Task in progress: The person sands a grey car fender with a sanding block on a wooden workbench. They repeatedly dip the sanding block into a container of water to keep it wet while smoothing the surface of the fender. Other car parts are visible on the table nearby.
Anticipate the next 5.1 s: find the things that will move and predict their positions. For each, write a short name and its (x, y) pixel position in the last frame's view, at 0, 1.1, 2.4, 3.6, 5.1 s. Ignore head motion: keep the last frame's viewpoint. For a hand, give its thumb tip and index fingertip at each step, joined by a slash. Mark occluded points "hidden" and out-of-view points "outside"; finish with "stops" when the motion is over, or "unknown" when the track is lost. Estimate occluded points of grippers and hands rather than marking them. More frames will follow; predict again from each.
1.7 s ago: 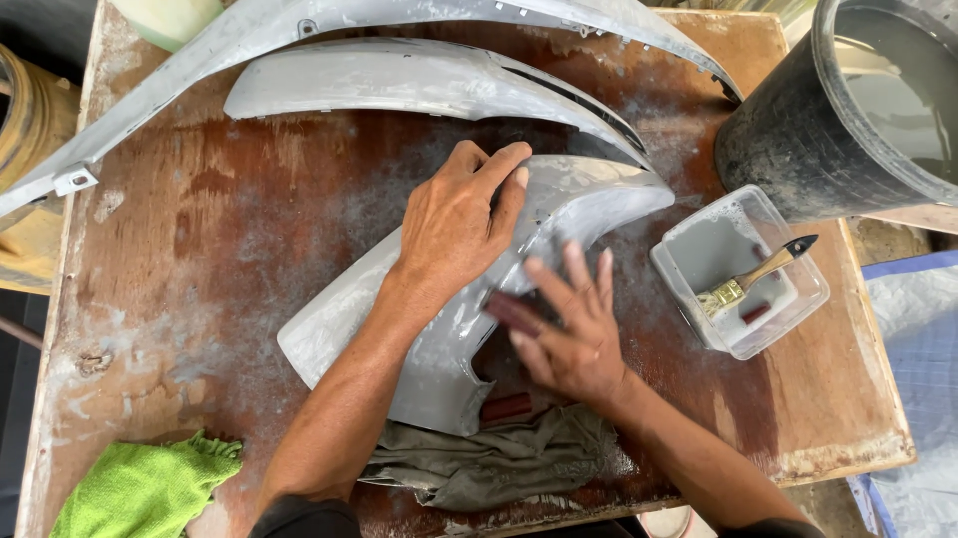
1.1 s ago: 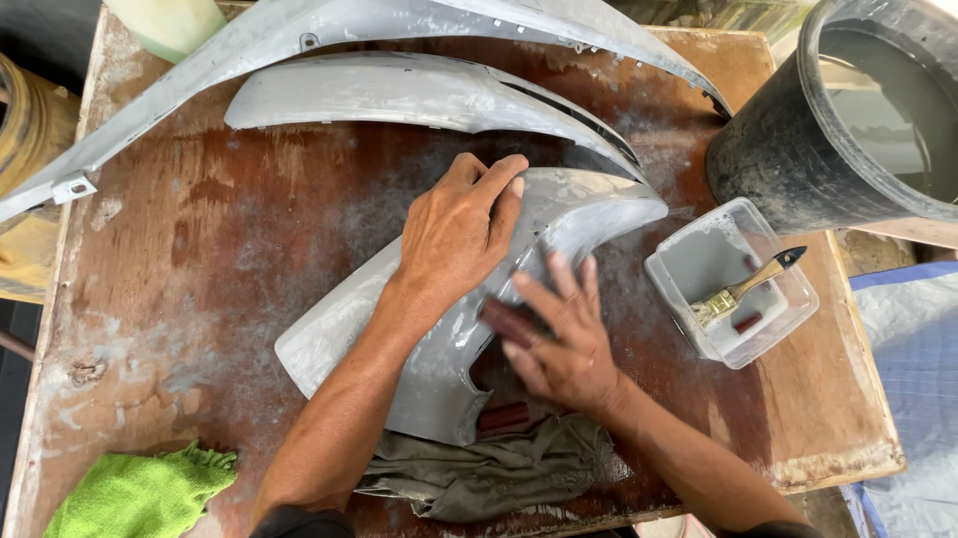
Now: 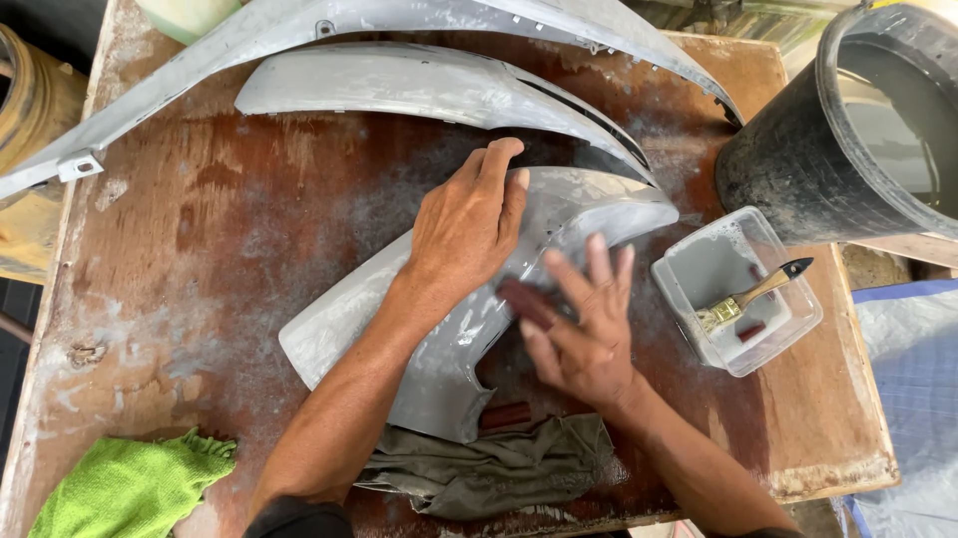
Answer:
maroon sanding block: (528, 305) (531, 297) (570, 233) (587, 189) (539, 172)
left hand: (517, 175)/(515, 148) (509, 167)/(514, 145) (500, 163)/(514, 145) (493, 163)/(503, 140) (492, 168)/(500, 136)
right hand: (527, 316)/(519, 293) (530, 315)/(522, 298) (562, 246)/(557, 244) (572, 199)/(573, 222) (529, 188)/(531, 207)

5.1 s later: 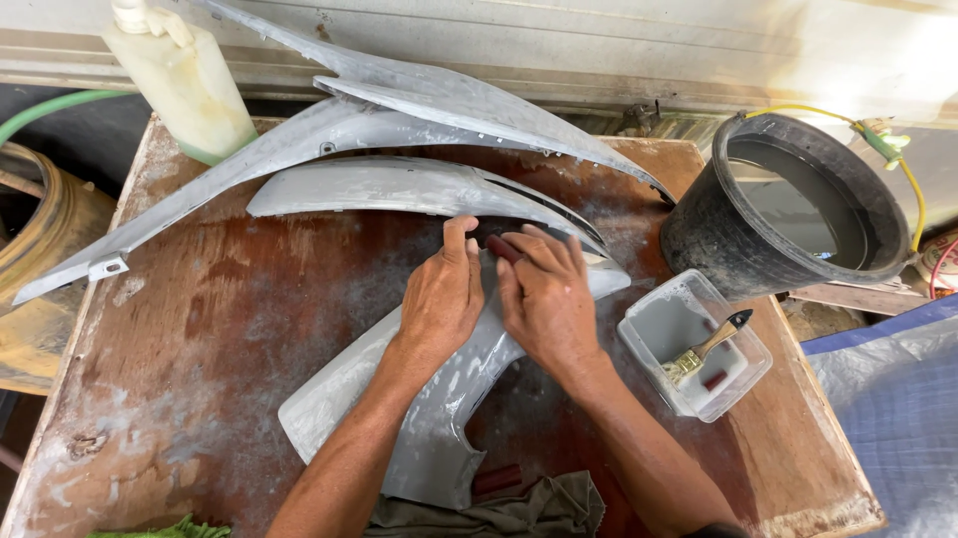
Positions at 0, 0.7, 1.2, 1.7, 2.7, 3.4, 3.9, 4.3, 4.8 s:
maroon sanding block: (506, 250) (506, 246) (521, 254) (566, 263) (555, 291) (616, 250) (612, 253) (605, 258) (595, 266)
wide grey fender panel: (448, 368) (448, 368) (450, 366) (450, 368) (454, 367) (465, 351) (477, 336) (472, 340) (467, 347)
left hand: (468, 248)/(473, 224) (470, 248)/(474, 225) (473, 252)/(476, 231) (491, 260)/(499, 246) (493, 258)/(501, 246) (531, 280)/(513, 241) (553, 324)/(535, 265) (540, 336)/(512, 277) (533, 336)/(497, 279)
right hand: (500, 262)/(503, 278) (502, 261)/(504, 271) (517, 267)/(519, 291) (557, 272)/(555, 295) (549, 300)/(547, 316) (614, 253)/(608, 282) (606, 268)/(595, 257) (603, 273)/(594, 269) (592, 283)/(578, 265)

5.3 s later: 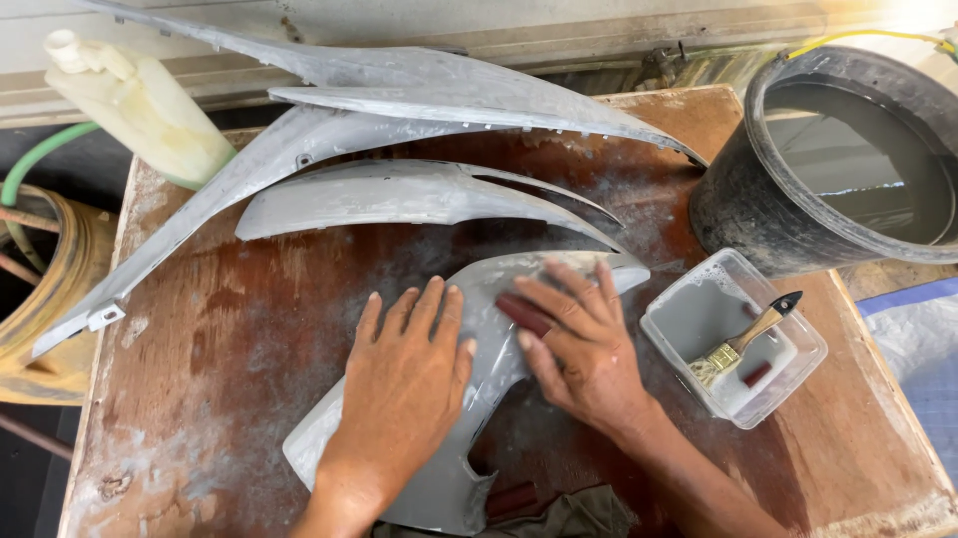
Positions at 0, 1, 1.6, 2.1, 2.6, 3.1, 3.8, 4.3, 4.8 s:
maroon sanding block: (525, 314) (522, 318) (488, 385) (500, 339) (522, 288) (493, 287) (624, 266) (631, 258) (646, 264)
wide grey fender panel: (445, 383) (436, 391) (431, 395) (428, 397) (424, 400) (422, 396) (454, 382) (455, 362) (459, 362)
left hand: (470, 344)/(451, 293) (461, 403)/(434, 284) (454, 405)/(435, 289) (446, 406)/(435, 287) (437, 398)/(430, 286) (433, 392)/(427, 286) (469, 405)/(442, 281) (526, 356)/(481, 254) (525, 358)/(486, 255)
right hand: (521, 332)/(514, 320) (519, 338)/(515, 341) (489, 404)/(477, 390) (494, 356)/(509, 380) (515, 306)/(522, 316) (480, 303)/(495, 322) (619, 282)/(612, 290) (626, 274)/(621, 267) (643, 277)/(634, 283)

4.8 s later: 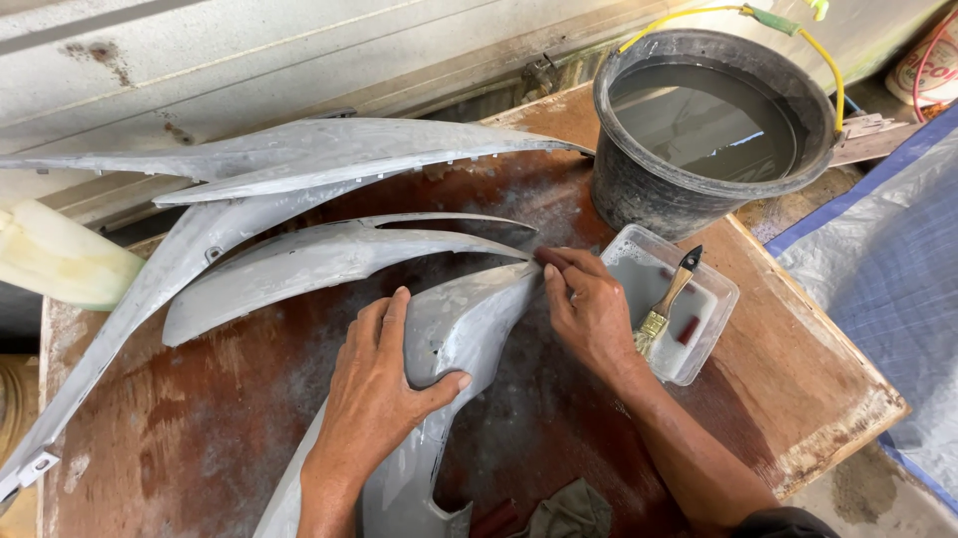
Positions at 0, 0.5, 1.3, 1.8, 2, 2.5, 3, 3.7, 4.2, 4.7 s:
maroon sanding block: (551, 262) (554, 263) (531, 284) (496, 313) (470, 378) (466, 381) (473, 344) (472, 335) (609, 277) (629, 303)
left hand: (464, 384)/(401, 298) (466, 384)/(400, 298) (467, 378)/(399, 297) (416, 334)/(398, 295) (410, 330)/(400, 295) (400, 328)/(398, 301) (399, 329)/(400, 300) (416, 336)/(401, 296) (519, 371)/(520, 340) (631, 327)/(612, 304)
right hand: (550, 275)/(547, 282) (555, 277)/(549, 276) (525, 303)/(523, 321) (490, 333)/(480, 302) (464, 400)/(444, 368) (461, 398)/(444, 373) (470, 364)/(451, 335) (470, 360)/(453, 333) (606, 290)/(609, 298) (619, 305)/(621, 300)

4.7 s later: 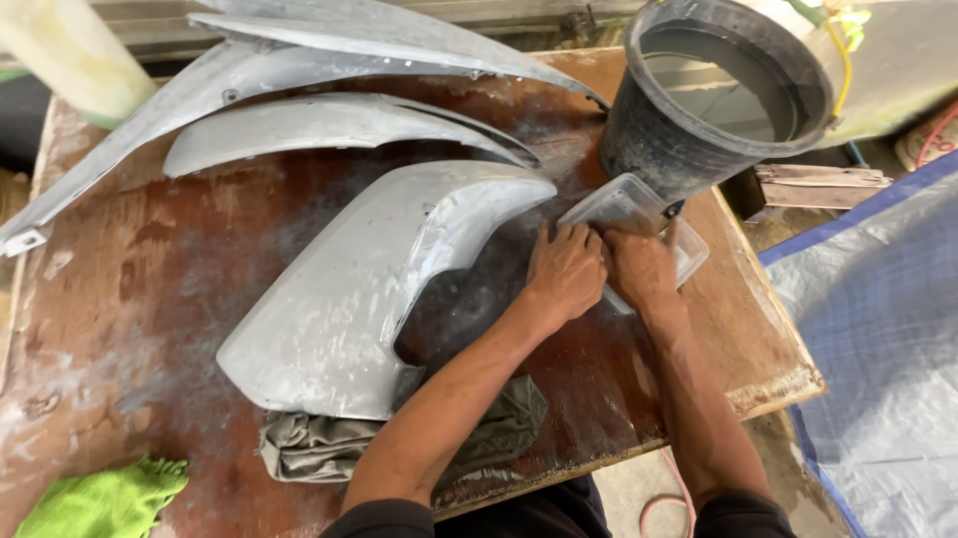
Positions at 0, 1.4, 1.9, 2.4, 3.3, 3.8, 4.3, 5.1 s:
maroon sanding block: (608, 244) (546, 189) (435, 203) (420, 240) (410, 262) (404, 249) (385, 240) (351, 223)
wide grey fender panel: (370, 284) (383, 295) (398, 305) stops
left hand: (604, 259)/(593, 240) (469, 207)/(477, 176) (367, 194)/(378, 178) (370, 184)/(369, 219) (370, 182)/(366, 218) (360, 181)/(347, 218) (307, 157)/(377, 213) (266, 153)/(370, 177)
right hand: (599, 246)/(601, 246) (532, 210)/(542, 221) (429, 224)/(427, 210) (415, 254)/(417, 249) (406, 279)/(415, 285) (396, 263)/(404, 268) (379, 259)/(393, 271) (350, 244)/(372, 260)

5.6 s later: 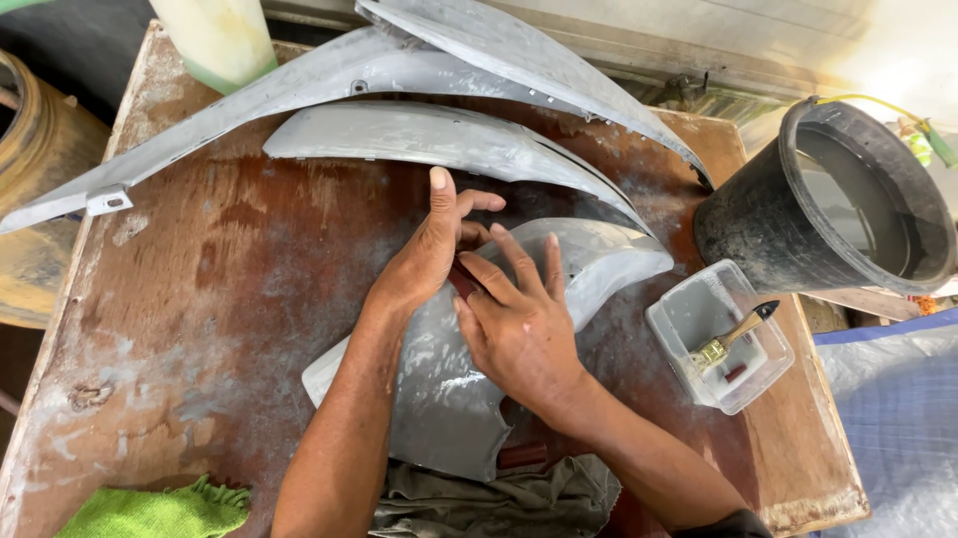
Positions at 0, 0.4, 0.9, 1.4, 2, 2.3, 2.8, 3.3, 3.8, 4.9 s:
maroon sanding block: (465, 281) (590, 223) (648, 232) (651, 238) (623, 241) (628, 235) (594, 233) (598, 225) (625, 233) (643, 269)
wide grey fender panel: (472, 338) (472, 337) (492, 326) (509, 318) (496, 304) (494, 306) (497, 307) (497, 306) (497, 305) (509, 300)
left hand: (431, 177)/(498, 206) (464, 181)/(512, 232) (513, 238)/(518, 236) (524, 228)/(530, 233) (565, 301)/(525, 204) (563, 303)/(528, 209) (566, 306)/(540, 210) (566, 303)/(541, 210) (569, 303)/(540, 208) (570, 288)/(536, 205)
right hand: (460, 297)/(470, 303) (582, 234)/(582, 257) (643, 238)/(630, 265) (646, 246)/(631, 267) (613, 259)/(609, 235) (619, 252)/(620, 228) (590, 247)/(585, 262) (594, 241)/(587, 263) (619, 246)/(606, 264) (618, 291)/(643, 255)

